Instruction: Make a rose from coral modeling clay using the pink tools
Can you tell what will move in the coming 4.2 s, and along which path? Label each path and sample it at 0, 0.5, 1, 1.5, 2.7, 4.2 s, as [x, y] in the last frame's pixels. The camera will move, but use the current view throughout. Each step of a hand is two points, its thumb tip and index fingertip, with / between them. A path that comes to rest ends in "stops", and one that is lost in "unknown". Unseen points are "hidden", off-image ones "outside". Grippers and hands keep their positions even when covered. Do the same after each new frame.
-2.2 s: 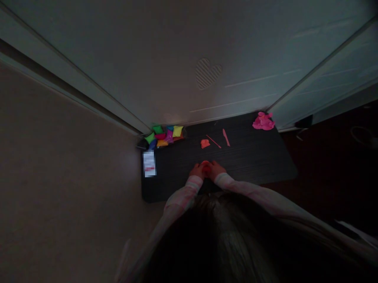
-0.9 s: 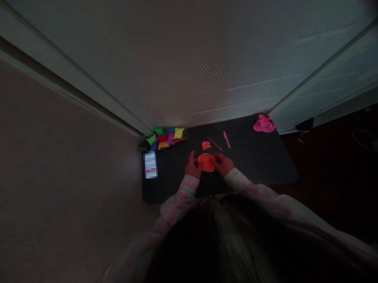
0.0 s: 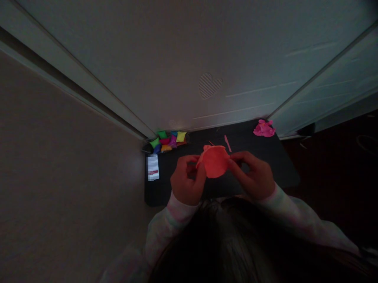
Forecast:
flat coral clay disc: [215, 161] [215, 167] [228, 175] [228, 179] [225, 177] [222, 174]
left hand: [202, 167]/[197, 158] [205, 172]/[213, 159] [215, 186]/[228, 172] [221, 180]/[231, 168] [213, 169]/[215, 164] [210, 170]/[207, 171]
right hand: [229, 164]/[227, 162] [234, 171]/[231, 166] [243, 182]/[241, 183] [236, 177]/[230, 174] [226, 167]/[223, 164] [229, 167]/[225, 164]

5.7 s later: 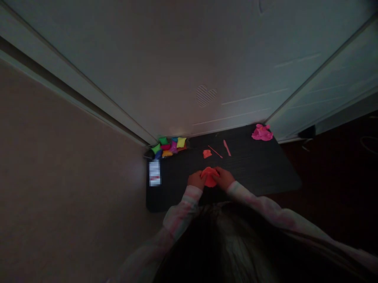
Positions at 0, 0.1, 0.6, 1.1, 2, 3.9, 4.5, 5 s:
flat coral clay disc: [210, 177] [210, 178] [206, 175] [206, 174] [206, 174] [212, 169] stops
coral clay lump: [207, 153] [207, 153] [207, 153] [207, 153] [207, 153] [207, 153] [207, 153] [193, 160]
left hand: [206, 174]/[205, 178] [206, 175]/[205, 178] [201, 177]/[199, 172] [205, 178]/[206, 174] [206, 178]/[206, 176] [199, 168]/[198, 162] [205, 160]/[206, 155] [196, 164]/[196, 166]
right hand: [212, 175]/[211, 174] [211, 175]/[210, 175] [214, 175]/[213, 169] [209, 178]/[207, 173] [209, 179]/[207, 174] [217, 168]/[217, 168] [218, 172]/[220, 171] [218, 169]/[217, 169]

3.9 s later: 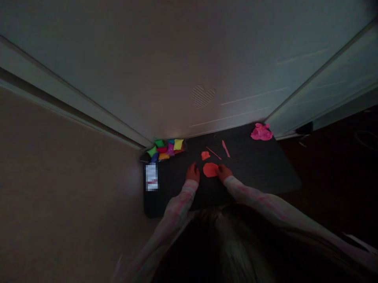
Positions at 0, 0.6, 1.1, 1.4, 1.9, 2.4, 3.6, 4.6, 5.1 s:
coral clay lump: [206, 156] [205, 155] [191, 165] [192, 169] [205, 182] [208, 183] [206, 187] [209, 185] [194, 180]
small coral clay strip: hidden hidden hidden hidden hidden hidden hidden [215, 180] [223, 174]
left hand: [197, 170]/[196, 164] [203, 161]/[204, 156] [194, 166]/[195, 168] [194, 170]/[195, 169] [205, 186]/[207, 184] [206, 188]/[209, 176] [206, 191]/[206, 192] [213, 186]/[210, 189] [198, 180]/[196, 180]
right hand: [215, 169]/[216, 169] [217, 173]/[218, 172] [217, 171]/[216, 169] [218, 168]/[218, 166] [209, 187]/[207, 180] [208, 188]/[207, 180] [221, 172]/[220, 173] [211, 182]/[213, 182] unknown

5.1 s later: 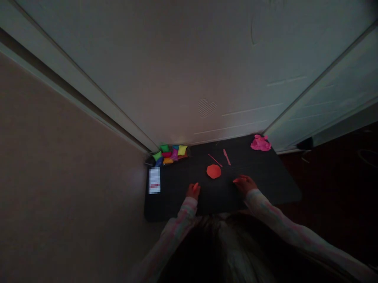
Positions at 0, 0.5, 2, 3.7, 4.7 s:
coral clay lump: [196, 186] [192, 173] [196, 175] stops
small coral clay strip: [224, 180] [232, 174] [229, 168] [233, 174] [205, 178]
left hand: [199, 187]/[198, 187] [194, 177]/[188, 169] [219, 150]/[223, 138] [210, 156]/[234, 121] [181, 148]/[198, 132]

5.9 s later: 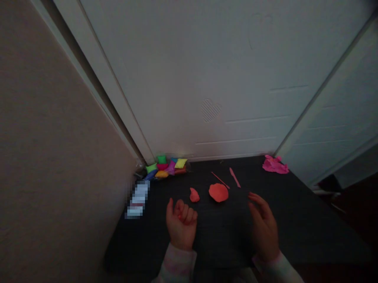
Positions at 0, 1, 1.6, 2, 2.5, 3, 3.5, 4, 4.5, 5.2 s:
small coral clay strip: hidden [217, 224] [210, 216] [210, 219] [210, 221] [210, 224] [219, 227] [209, 232] [215, 227] [213, 232]
left hand: [174, 199]/[180, 212] [192, 211]/[202, 208] [188, 212]/[194, 210] [186, 213]/[193, 212] [185, 214]/[191, 213] stops
right hand: [251, 205]/[249, 199] [217, 227]/[216, 225] [210, 216]/[213, 215] [210, 217]/[216, 219] [209, 218]/[215, 220] [209, 222]/[216, 223] [209, 222]/[215, 222] [206, 226]/[213, 227] [207, 228]/[211, 223] [206, 226]/[212, 223]

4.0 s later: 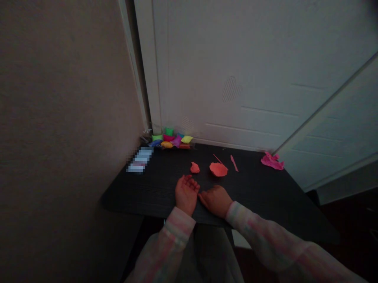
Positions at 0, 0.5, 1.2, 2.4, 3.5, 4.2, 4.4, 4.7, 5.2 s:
flat coral clay disc: [219, 169] [219, 169] [219, 169] [213, 163] [206, 161] stops
small coral clay strip: [203, 199] [208, 196] [206, 200] [234, 187] hidden [227, 186] hidden hidden hidden
left hand: [185, 177]/[189, 177] [183, 177]/[189, 177] [184, 177]/[189, 178] [207, 163]/[206, 159] [202, 156]/[197, 154] stops
right hand: [201, 192]/[207, 196] [202, 195]/[205, 193] [201, 193]/[206, 193] [236, 176]/[235, 182] [221, 179]/[225, 183] stops

